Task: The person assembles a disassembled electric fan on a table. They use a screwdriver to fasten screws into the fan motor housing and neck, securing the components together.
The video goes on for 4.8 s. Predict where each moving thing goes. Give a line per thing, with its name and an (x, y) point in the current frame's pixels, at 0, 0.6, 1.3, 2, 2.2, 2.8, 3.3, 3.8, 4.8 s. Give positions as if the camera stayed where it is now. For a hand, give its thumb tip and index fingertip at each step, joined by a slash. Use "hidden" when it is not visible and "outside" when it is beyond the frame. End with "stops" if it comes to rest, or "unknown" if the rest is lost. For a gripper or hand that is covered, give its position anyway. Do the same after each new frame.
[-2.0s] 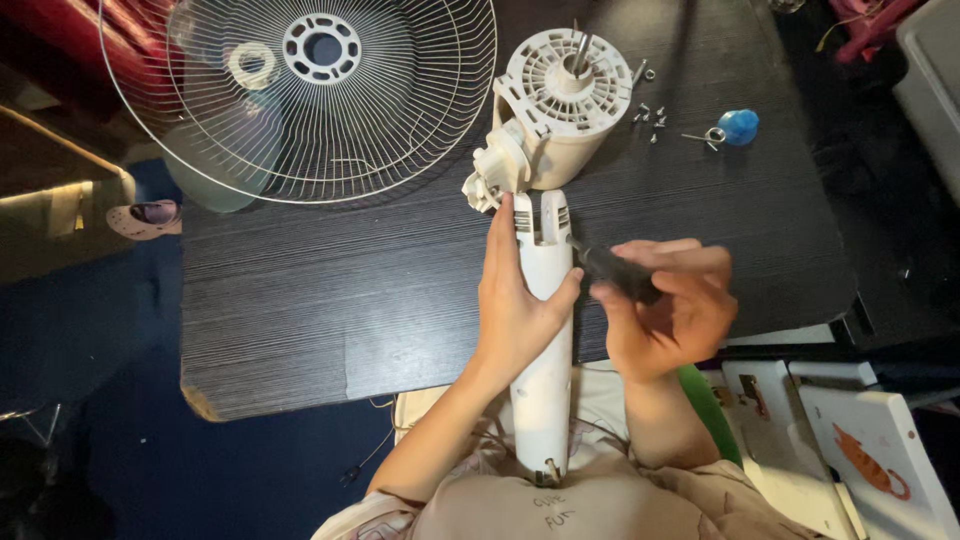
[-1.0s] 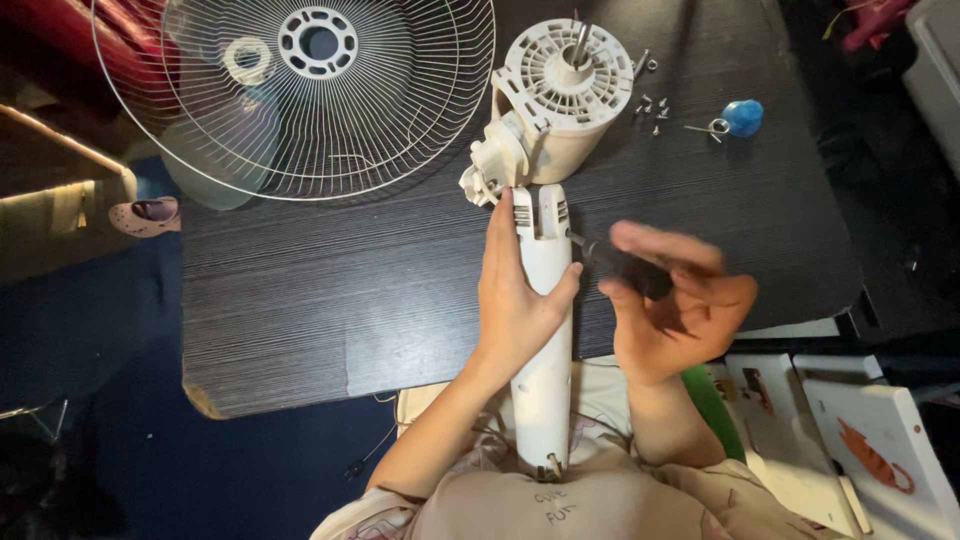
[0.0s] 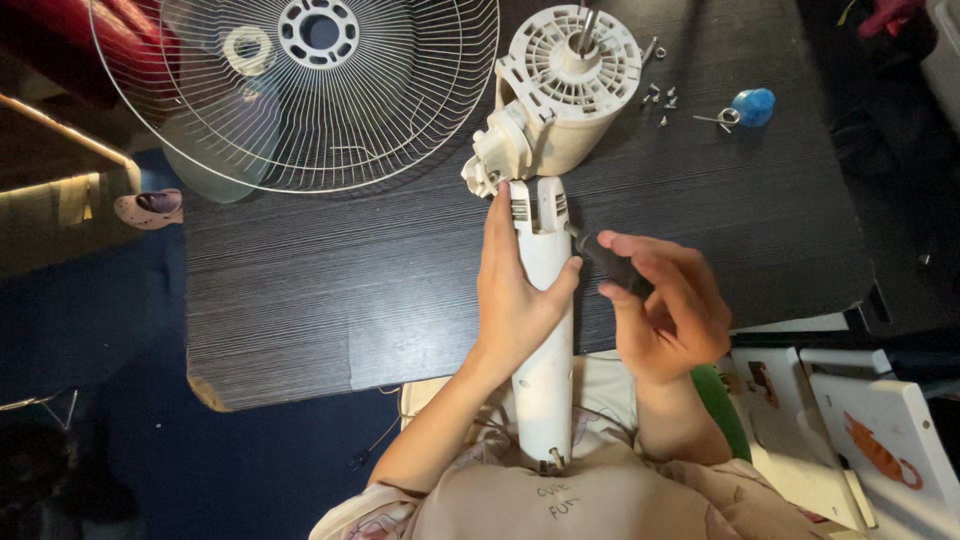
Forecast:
black-handled screwdriver: (615, 264) (612, 261) (615, 249) (613, 249) (608, 251) (604, 254) (739, 87) (678, 98) (707, 101)
right hand: (604, 274)/(637, 246) (618, 270)/(631, 243) (618, 252)/(640, 227) (605, 252)/(634, 235) (588, 254)/(641, 233) (582, 245)/(613, 229) (717, 88)/(748, 97) (670, 102)/(690, 90) (688, 112)/(700, 106)

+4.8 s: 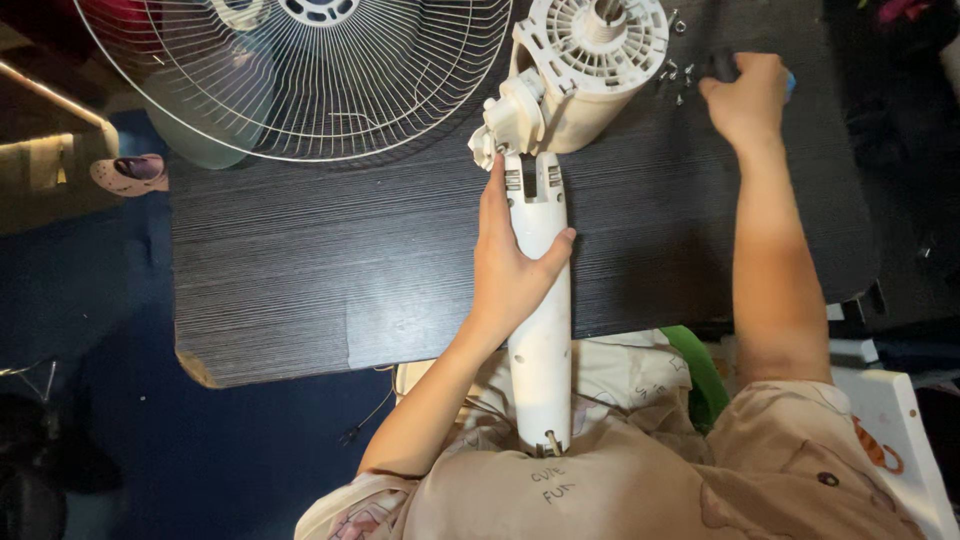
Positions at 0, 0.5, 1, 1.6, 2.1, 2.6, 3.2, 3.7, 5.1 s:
white plastic fan neck: (540, 299) (538, 299) (531, 276) stops
black-handled screwdriver: (725, 71) (723, 148) (642, 329) (611, 354) (678, 383) (642, 429) (619, 424) (616, 421) (608, 431)
small silver screw: hidden (672, 142) (587, 326) (563, 344) stops
left hand: (568, 235)/(493, 153) (564, 240)/(490, 162) (550, 266)/(542, 213) (553, 270)/(546, 221) stops
right hand: (704, 82)/(717, 76) (683, 141)/(685, 129) (598, 336)/(602, 333) (571, 353)/(573, 343) (683, 392)/(664, 392) (661, 477)/(637, 442) (641, 486)/(616, 444) (627, 480)/(613, 444) (617, 496)/(601, 452)

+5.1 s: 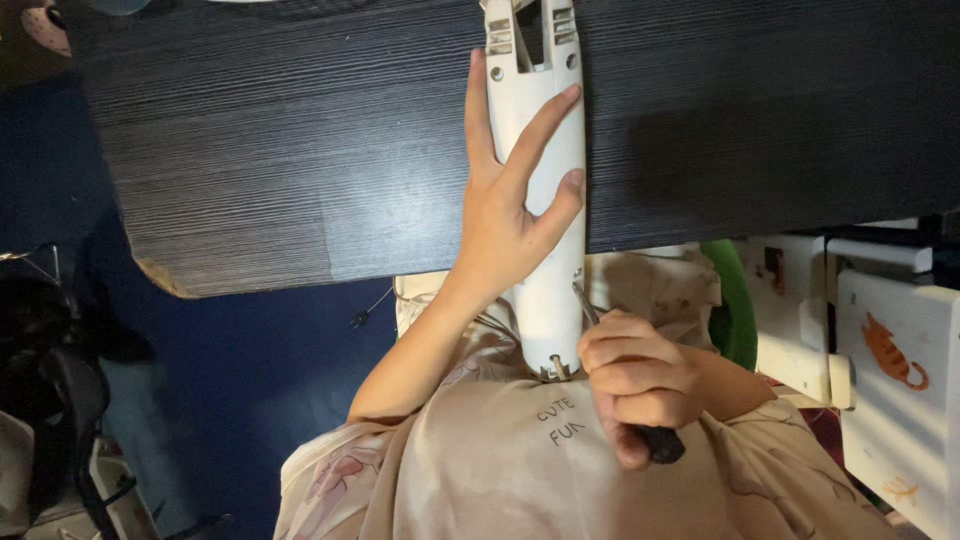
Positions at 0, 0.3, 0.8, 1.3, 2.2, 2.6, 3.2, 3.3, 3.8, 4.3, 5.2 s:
white plastic fan neck: (543, 187) (545, 187) (549, 186) (547, 188) (544, 212) stops
black-handled screwdriver: (627, 378) (628, 370) (632, 353) (685, 355) (615, 367) (611, 350) (616, 358) (619, 356) (616, 362) (613, 347) (606, 347)
right hand: (631, 454)/(616, 398) (632, 446)/(621, 390) (609, 404)/(612, 368) (756, 433)/(691, 366) (595, 409)/(642, 391) (579, 378)/(632, 388) (586, 374)/(617, 390) (579, 380)/(617, 390) (575, 410)/(627, 393) (587, 378)/(623, 368) (581, 379)/(590, 377)

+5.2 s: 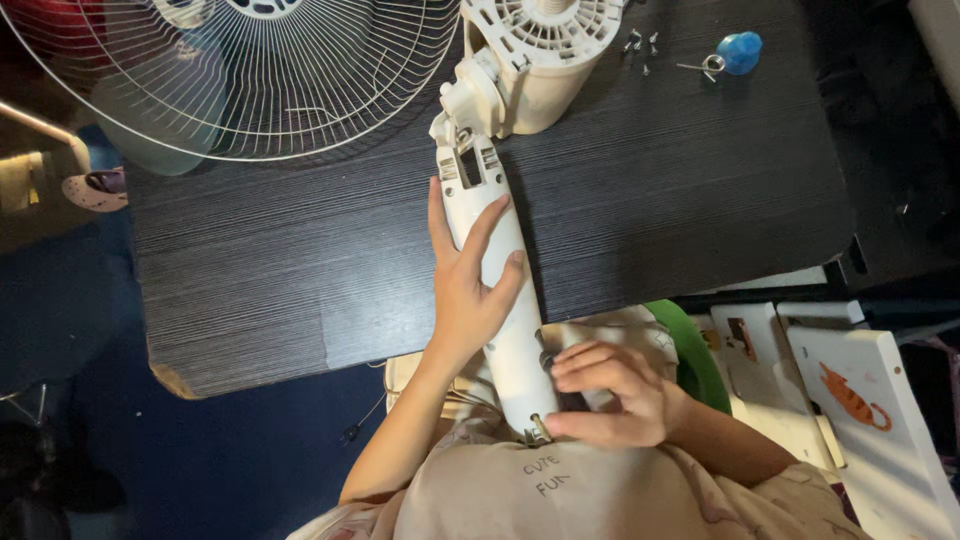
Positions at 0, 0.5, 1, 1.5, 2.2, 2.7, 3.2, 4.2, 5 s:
white plastic fan neck: (501, 288) (501, 288) (500, 287) (497, 284) (497, 283) (497, 283) (496, 285) (494, 286) (501, 268)
black-handled screwdriver: (564, 387) (565, 377) (566, 376) (567, 375) (566, 372) (565, 376) (564, 419) outside (631, 198)
left hand: (515, 258)/(505, 201) (515, 258)/(505, 201) (514, 257)/(504, 202) (512, 258)/(500, 202) (515, 258)/(503, 201) (514, 258)/(502, 201) (514, 259)/(503, 202) (514, 255)/(500, 194) (504, 233)/(478, 211)
right hand: (549, 422)/(552, 412) (545, 411)/(569, 397) (552, 407)/(566, 394) (558, 412)/(560, 406) (554, 414)/(566, 395) (552, 405)/(552, 397) (547, 450)/(556, 429) outside/(651, 0) (593, 185)/(594, 182)

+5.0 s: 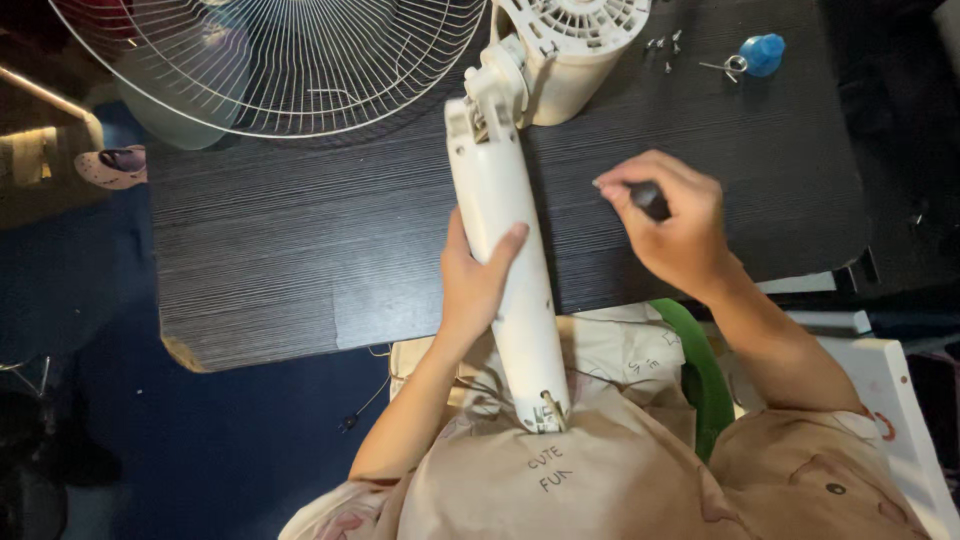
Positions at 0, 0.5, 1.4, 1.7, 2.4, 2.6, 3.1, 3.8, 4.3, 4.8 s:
black-handled screwdriver: (648, 199) (611, 287) (596, 348) (590, 342) (544, 345) (540, 341) (672, 399) (573, 358) (576, 350) (559, 351)
small silver screw: (597, 185) (562, 278) (547, 333) (546, 331) (512, 328) stops
left hand: (519, 230)/(493, 207) (517, 237)/(498, 216) (518, 284)/(495, 227) (525, 271)/(506, 230) (525, 267)/(507, 224) stops
right hand: (610, 185)/(612, 182) (572, 283)/(572, 271) (563, 350)/(552, 334) (554, 345)/(549, 332) (536, 346)/(515, 331) (533, 345)/(508, 326) (678, 411)/(657, 400) (591, 377)/(581, 377) (596, 362)/(587, 366) (570, 371)/(568, 373)

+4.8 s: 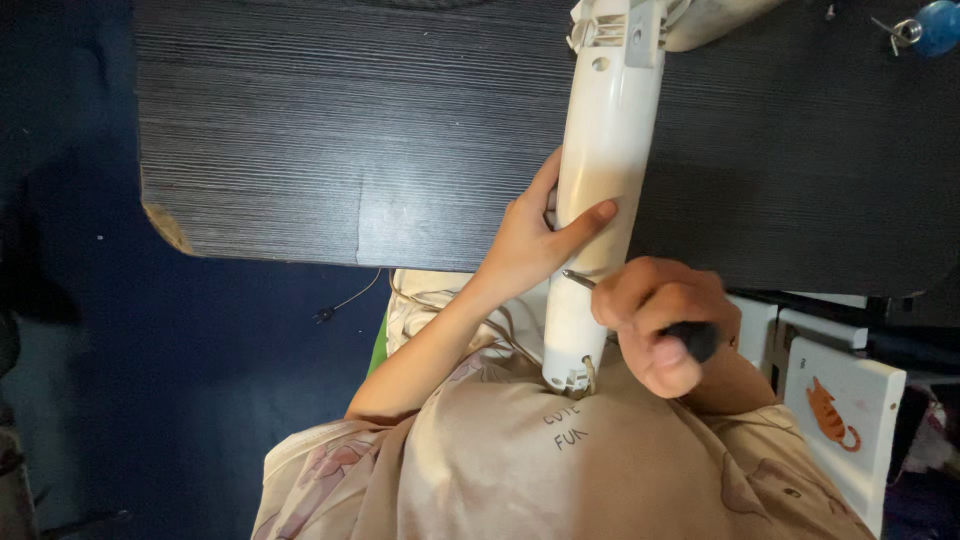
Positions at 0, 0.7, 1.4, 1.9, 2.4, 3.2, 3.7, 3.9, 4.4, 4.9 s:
white plastic fan neck: (597, 195) (596, 193) (595, 192) (595, 194) (589, 208) stops
black-handled screwdriver: (651, 318) (654, 329) (624, 346) (601, 321) (584, 339) (616, 338) (614, 341) (611, 336) (608, 343) (600, 330)
left hand: (609, 210)/(589, 141) (610, 205)/(591, 137) (609, 203)/(587, 137) (605, 200)/(595, 143) (593, 208)/(582, 151) (597, 212)/(585, 165) (592, 209)/(578, 159) stops
right hand: (668, 347)/(647, 343) (672, 365)/(652, 353) (622, 389)/(631, 368) (592, 387)/(616, 354) (570, 389)/(605, 343) (574, 413)/(606, 389) (601, 423)/(616, 366) (583, 422)/(621, 377) (587, 415)/(600, 391) (588, 389)/(591, 389)

